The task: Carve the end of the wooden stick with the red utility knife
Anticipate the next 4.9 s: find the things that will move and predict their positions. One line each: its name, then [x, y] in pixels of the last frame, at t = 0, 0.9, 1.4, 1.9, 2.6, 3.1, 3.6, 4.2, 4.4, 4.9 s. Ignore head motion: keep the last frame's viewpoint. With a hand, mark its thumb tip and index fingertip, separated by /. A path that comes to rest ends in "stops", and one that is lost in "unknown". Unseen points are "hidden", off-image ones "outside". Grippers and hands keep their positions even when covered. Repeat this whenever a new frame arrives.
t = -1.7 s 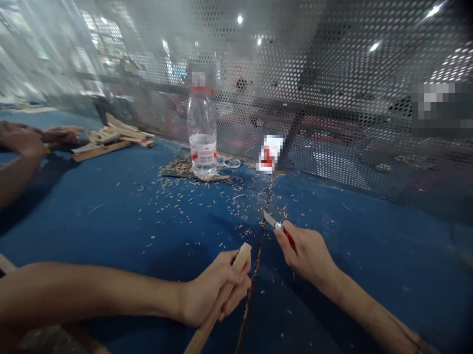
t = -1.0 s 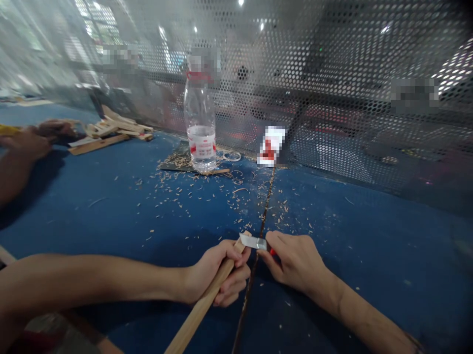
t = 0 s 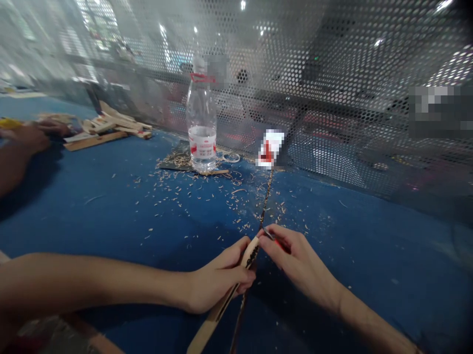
wooden stick: [224, 300] [225, 280] [230, 282] [227, 280] [243, 293] [241, 290] [239, 292] [224, 276] [216, 274] [207, 283]
red utility knife: [278, 242] [286, 242] [286, 241] [276, 238] [279, 240] [277, 240] [273, 238] [273, 233] [269, 247] [266, 246]
left hand: [258, 281]/[256, 260] [256, 237]/[247, 266] [250, 231]/[247, 239] [211, 229]/[214, 221] [258, 274]/[233, 274] [252, 277]/[232, 279] [251, 272]/[234, 274] [247, 245]/[237, 261] [244, 244]/[240, 243] [253, 253]/[244, 254]
right hand: [254, 235]/[260, 250] [262, 226]/[266, 239] [262, 225]/[265, 237] [253, 227]/[265, 240] [257, 225]/[263, 236] [252, 226]/[266, 241] [250, 232]/[258, 245] [261, 226]/[261, 239] [256, 243]/[266, 254] [250, 242]/[265, 257]

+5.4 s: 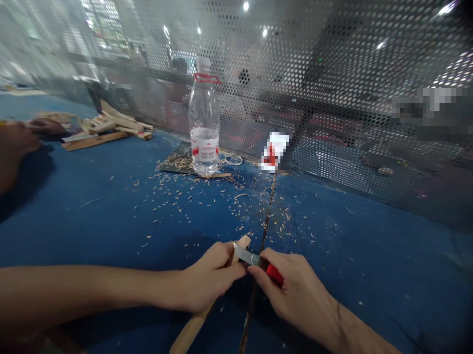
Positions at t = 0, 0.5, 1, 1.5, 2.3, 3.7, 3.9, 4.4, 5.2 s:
red utility knife: [269, 268] [269, 265] [270, 266] [270, 265] [267, 259] [268, 257] [268, 256] [272, 247] [266, 265]
left hand: [247, 272]/[242, 271] [252, 267]/[244, 272] [253, 268]/[241, 273] [251, 272]/[242, 272] [245, 264]/[239, 268] [247, 262]/[239, 271] [248, 259]/[241, 270] [248, 261]/[233, 269] [243, 265]/[230, 275]
right hand: [248, 266]/[268, 282] [256, 262]/[255, 267] [255, 262]/[257, 276] [259, 259]/[257, 262] [258, 257]/[255, 259] [258, 253]/[257, 261] [259, 254]/[256, 249] [269, 240]/[266, 236] [255, 260]/[260, 277]

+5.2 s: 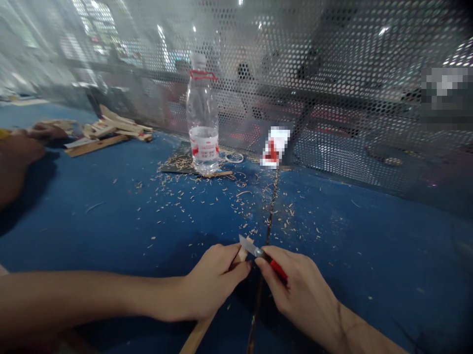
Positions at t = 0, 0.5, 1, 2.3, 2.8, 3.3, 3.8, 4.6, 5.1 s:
wooden stick: [214, 308] [212, 305] [210, 306] [213, 317] [215, 302] [217, 304] [197, 316] [198, 312] [201, 315]
red utility knife: [271, 263] [273, 255] [271, 250] [269, 265] [288, 226] [288, 230] [288, 230] [289, 231] [288, 236]
left hand: [248, 263]/[235, 273] [253, 258]/[236, 269] [256, 254]/[242, 264] [248, 269]/[235, 280] [258, 261]/[245, 268] [261, 257]/[256, 245] [266, 264]/[246, 284] [245, 246]/[245, 261] [237, 275]/[240, 265]
right hand: [260, 257]/[265, 274] [264, 252]/[263, 252] [261, 248]/[262, 247] [257, 262]/[264, 273] [285, 223]/[286, 228] [282, 226]/[284, 231] [282, 226]/[284, 231] [281, 228]/[285, 233] [278, 231]/[283, 238]

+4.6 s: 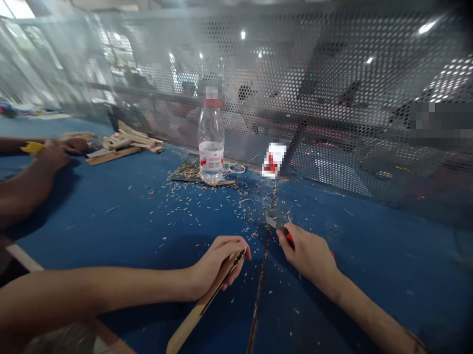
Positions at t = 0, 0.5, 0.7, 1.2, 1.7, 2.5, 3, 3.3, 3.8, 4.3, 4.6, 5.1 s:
wooden stick: [208, 298] [211, 297] [211, 298] [211, 303] [211, 305] [210, 306] [210, 308] [208, 308] [210, 301] [212, 308] [214, 312] [214, 317]
red utility knife: [287, 235] [286, 239] [278, 259] [269, 270] [269, 265] [271, 262] [269, 264] [271, 262] [269, 251] [286, 234] [268, 263] [267, 270]
left hand: [248, 242]/[248, 257] [241, 265]/[244, 259] [242, 268]/[245, 261] [249, 277]/[243, 277] [247, 269]/[240, 277] [249, 271]/[246, 275] [254, 267]/[242, 282] [251, 263]/[241, 277] [249, 251]/[241, 262] [255, 275]/[244, 277] [253, 267]/[245, 275] [248, 276]/[244, 279]
right hand: [280, 232]/[283, 237] [277, 234]/[281, 241] [264, 251]/[273, 267] [254, 265]/[265, 282] [255, 259]/[264, 274] [259, 256]/[267, 274] [259, 259]/[264, 272] [261, 257]/[264, 261] [256, 248]/[261, 249] [277, 229]/[282, 239] [256, 258]/[263, 272] [250, 265]/[260, 284]

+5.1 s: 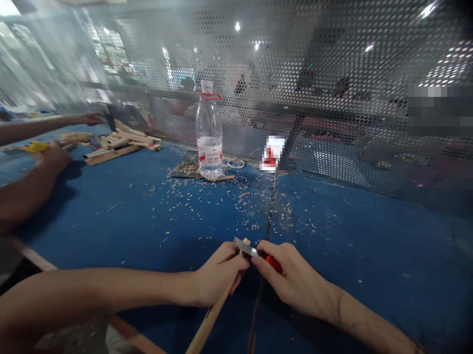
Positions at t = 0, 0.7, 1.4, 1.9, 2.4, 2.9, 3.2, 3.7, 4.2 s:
wooden stick: [218, 303] [217, 306] [215, 293] [215, 293] [216, 309] [233, 285] [229, 281] [229, 287] [225, 284]
red utility knife: [268, 259] [270, 259] [266, 242] [267, 244] [303, 219] [278, 230] [273, 240] [272, 244] [272, 240]
left hand: [249, 264]/[246, 268] [248, 270]/[240, 273] [247, 250]/[242, 253] [244, 247]/[236, 254] [247, 275]/[239, 276] [259, 235]/[249, 248] [263, 239]/[253, 250] [258, 244]/[253, 257] [260, 240]/[248, 256]
right hand: [251, 254]/[261, 272] [254, 256]/[265, 266] [253, 242]/[261, 245] [255, 243]/[260, 248] [289, 212]/[296, 226] [267, 225]/[278, 238] [263, 238]/[276, 254] [262, 244]/[274, 258] [263, 240]/[271, 249]

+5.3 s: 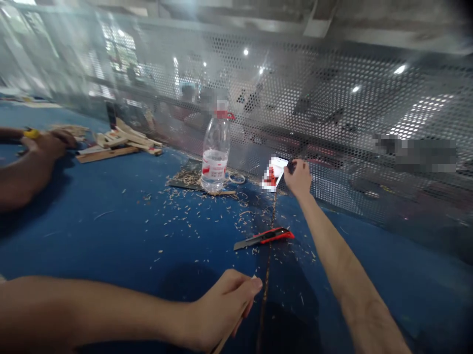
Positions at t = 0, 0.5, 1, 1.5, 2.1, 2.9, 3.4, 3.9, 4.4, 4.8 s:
wooden stick: [236, 323] [245, 312] [236, 323] [248, 326] [226, 325] [224, 331] [229, 331] [233, 330] [230, 333] [229, 332]
red utility knife: [268, 237] [268, 237] [268, 237] [281, 250] [284, 272] [279, 286] [291, 272] [281, 293] [279, 288] [287, 276]
left hand: [268, 269]/[245, 313] [268, 272]/[245, 316] [265, 268]/[250, 300] [276, 278]/[255, 288] [268, 272]/[252, 272] [264, 286]/[255, 287] [284, 297]/[274, 305] [283, 294]/[268, 305] [281, 292]/[264, 300] [278, 287]/[256, 298]
right hand: [286, 168]/[290, 163] [285, 167]/[288, 168] [273, 198]/[271, 197] [277, 255]/[281, 256] [271, 271]/[272, 276] [264, 283]/[277, 299] [275, 268]/[288, 295] [262, 291]/[273, 315] [265, 288]/[274, 301] [272, 277]/[280, 289]

